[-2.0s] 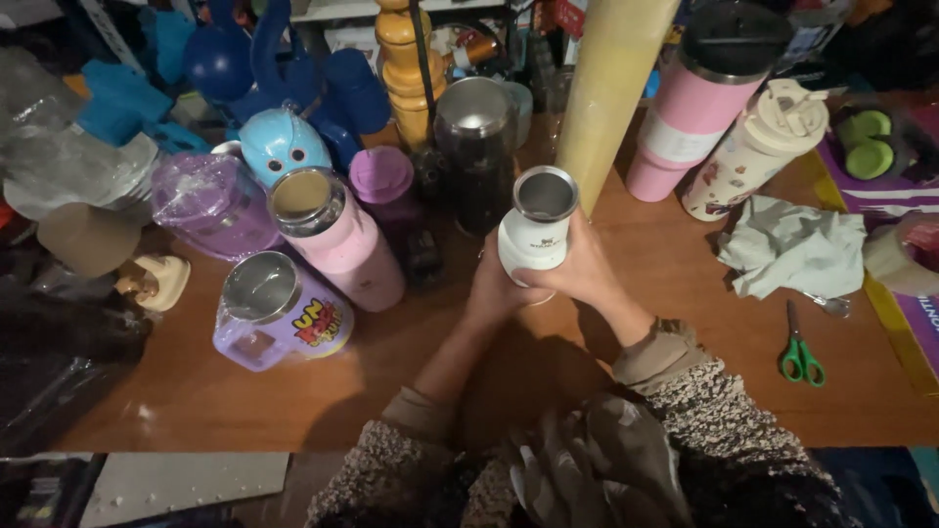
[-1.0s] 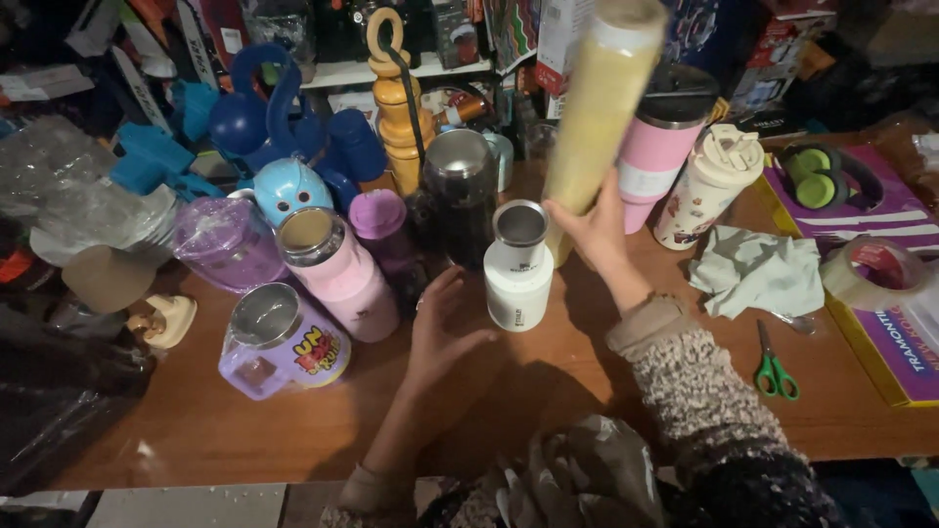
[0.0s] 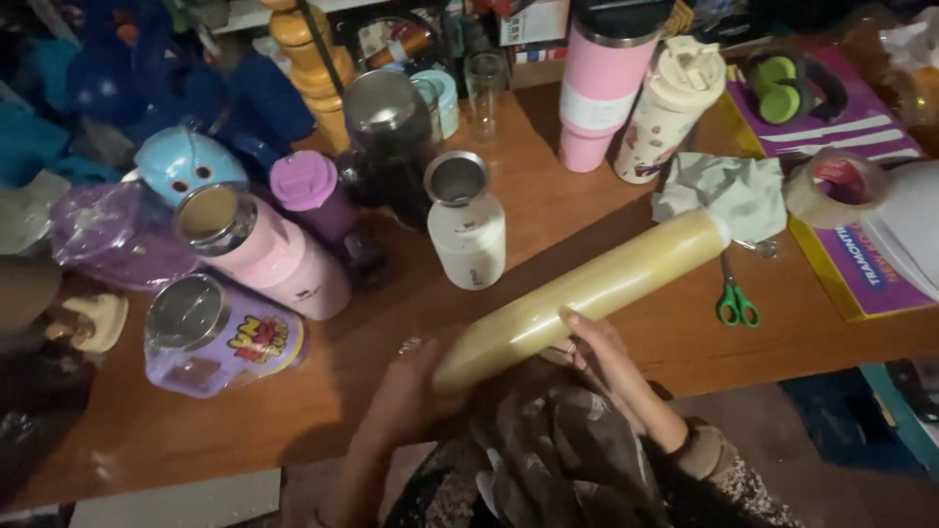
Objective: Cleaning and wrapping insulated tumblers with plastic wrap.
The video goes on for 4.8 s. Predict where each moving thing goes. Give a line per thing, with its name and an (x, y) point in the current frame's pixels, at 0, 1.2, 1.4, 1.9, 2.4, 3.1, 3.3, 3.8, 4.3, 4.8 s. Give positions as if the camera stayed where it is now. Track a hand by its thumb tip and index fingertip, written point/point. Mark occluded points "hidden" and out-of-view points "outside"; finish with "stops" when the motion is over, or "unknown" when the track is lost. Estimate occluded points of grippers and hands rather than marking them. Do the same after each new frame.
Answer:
yellowish plastic wrap roll: (578, 301) (516, 307) (513, 306) (525, 303) stops
left hand: (460, 395)/(460, 331) (439, 376)/(419, 318) (436, 372)/(419, 319) (436, 374)/(431, 328) (469, 351)/(464, 327) (477, 342)/(471, 322) (483, 341)/(480, 320) (533, 319)/(529, 300) (534, 295)/(529, 297) (536, 293)/(530, 295)
right hand: (569, 320)/(553, 328) outside outside/(544, 522) (640, 424)/(626, 423) (578, 311)/(568, 295) (569, 289)/(575, 289) (563, 290)/(578, 288) (565, 289)/(580, 285) (565, 287)/(580, 288) (607, 284)/(599, 269)

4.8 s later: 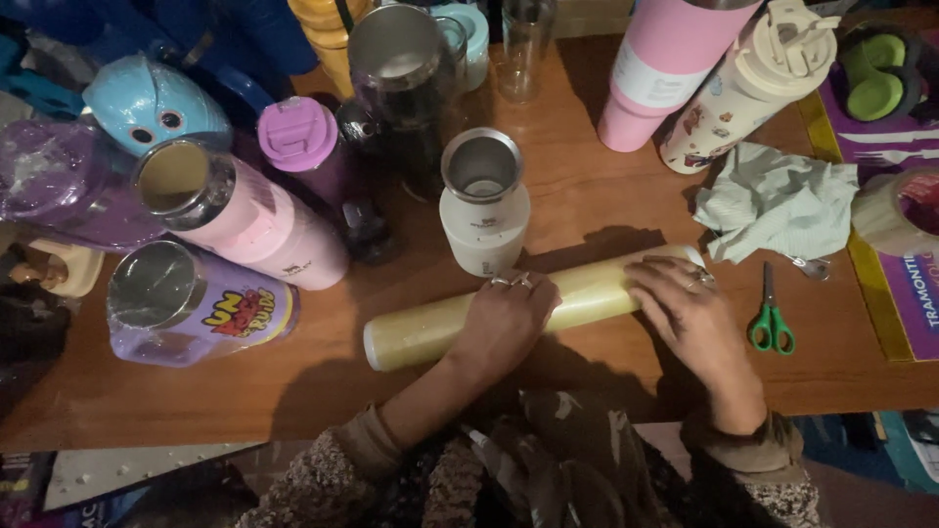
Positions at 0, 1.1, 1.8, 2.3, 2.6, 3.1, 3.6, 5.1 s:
left hand: (550, 293)/(543, 294) (572, 305)/(560, 294) (568, 294)/(560, 295) (569, 299)/(563, 296) (572, 293)/(573, 291) (573, 299)/(575, 295) (576, 299)/(573, 298) (574, 310)/(570, 298)
right hand: (632, 293)/(626, 275) (597, 290)/(607, 289) (628, 285)/(619, 273) (607, 289)/(608, 287) (609, 290)/(614, 291) (619, 294)/(621, 295) (631, 292)/(635, 290) (685, 286)/(670, 271)

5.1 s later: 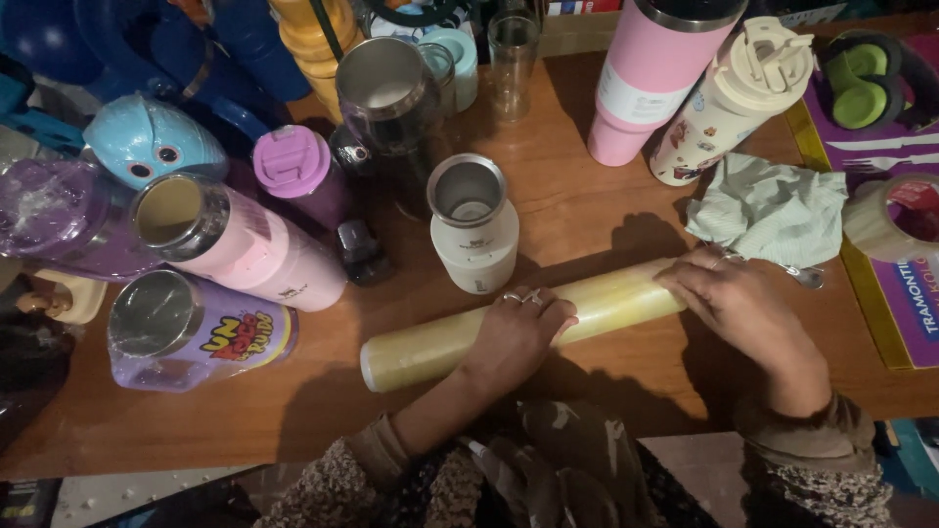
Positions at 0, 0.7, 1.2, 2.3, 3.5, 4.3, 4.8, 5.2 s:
left hand: (567, 321)/(563, 310) (555, 316)/(561, 308) (528, 316)/(524, 315) (425, 363)/(423, 347) (411, 364)/(404, 347) (403, 366)/(389, 361) (391, 366)/(384, 360) (383, 373)/(387, 354)
right hand: (678, 293)/(662, 279) (621, 316)/(618, 281) (572, 320)/(572, 314) (536, 325)/(538, 321) (537, 323)/(542, 323) (547, 327)/(548, 325) (561, 323)/(557, 320) (669, 277)/(669, 254)

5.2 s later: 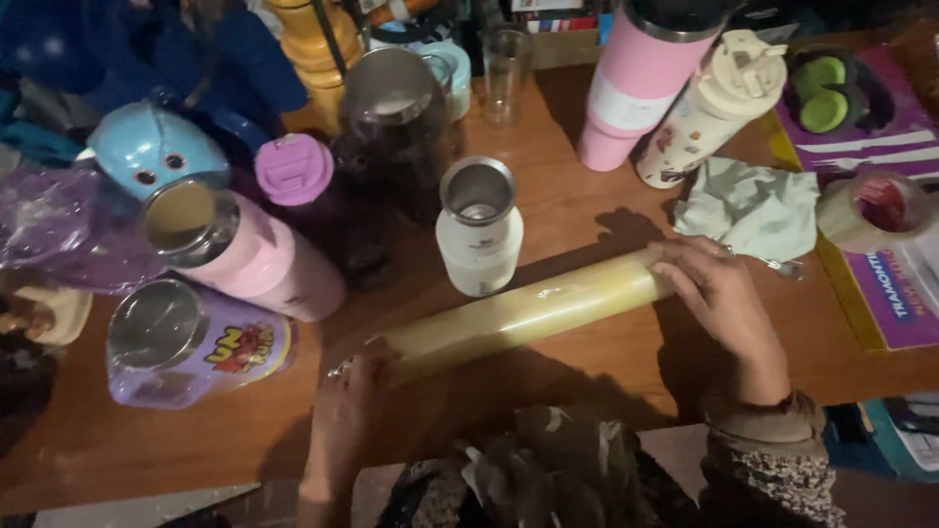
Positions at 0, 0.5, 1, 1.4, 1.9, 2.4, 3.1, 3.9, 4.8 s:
right hand: (659, 273)/(658, 250) (667, 260)/(663, 239) (663, 264)/(664, 258) (666, 262)/(662, 253) (666, 273)/(658, 258) (665, 298)/(648, 244) (661, 297)/(638, 249) (669, 299)/(654, 258) (658, 296)/(637, 256)

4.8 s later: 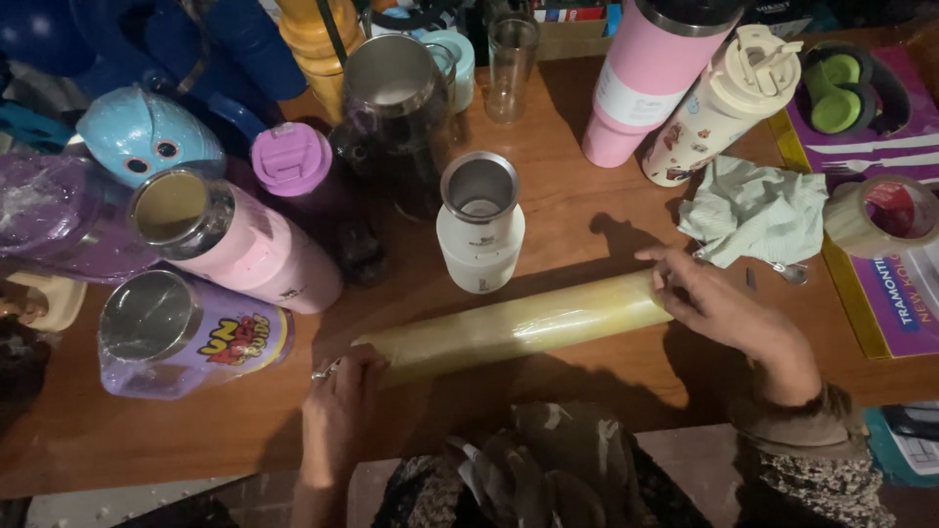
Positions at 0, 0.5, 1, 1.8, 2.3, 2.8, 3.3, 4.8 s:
yellowish plastic wrap roll: (524, 324) (526, 324) (526, 323) (526, 320) (512, 321) (513, 319) (518, 314) (490, 321)
left hand: (376, 369)/(371, 366) (379, 367)/(372, 365) (379, 365)/(373, 361) (372, 358)/(366, 344) (396, 399)/(364, 343) (374, 345)/(372, 323) (371, 333)/(359, 330) (318, 369)/(313, 354)
right hand: (658, 298)/(639, 257) (637, 298)/(625, 283) (636, 304)/(635, 294) (641, 307)/(654, 298) (637, 304)/(646, 290) (640, 308)/(649, 291) (641, 303)/(633, 287) (672, 312)/(657, 295)

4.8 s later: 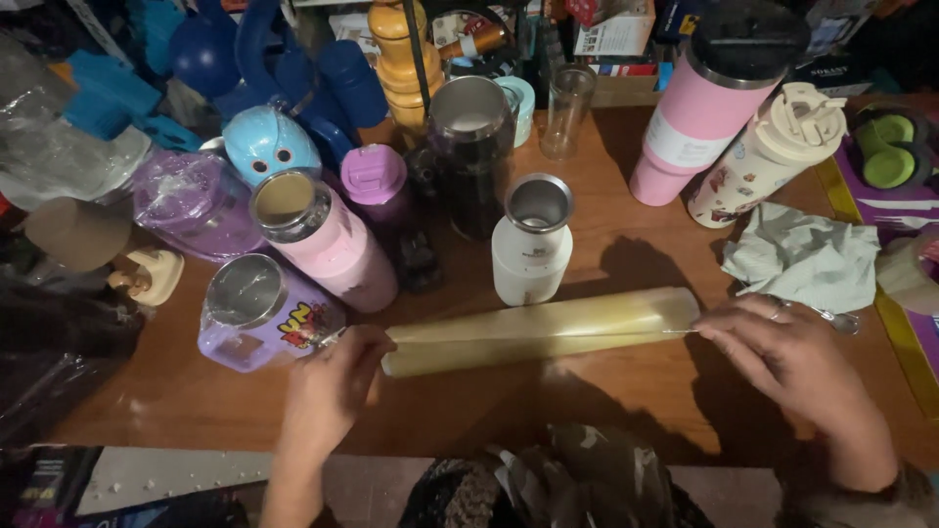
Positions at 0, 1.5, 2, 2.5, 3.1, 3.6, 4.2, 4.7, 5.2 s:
yellowish plastic wrap roll: (540, 331) (542, 332) (551, 339) (554, 347) (546, 333) (550, 318) (548, 317) (545, 318) (540, 323)
left hand: (381, 356)/(379, 342) (332, 282)/(316, 271) (277, 245)/(260, 232) (268, 95)/(247, 98) (300, 10)/(285, 4) (351, 22)/(341, 20) (396, 140)/(411, 131) (410, 186)/(398, 119) (403, 195)/(409, 185)
right hand: (719, 343)/(705, 325) (925, 304)/(870, 288) unknown

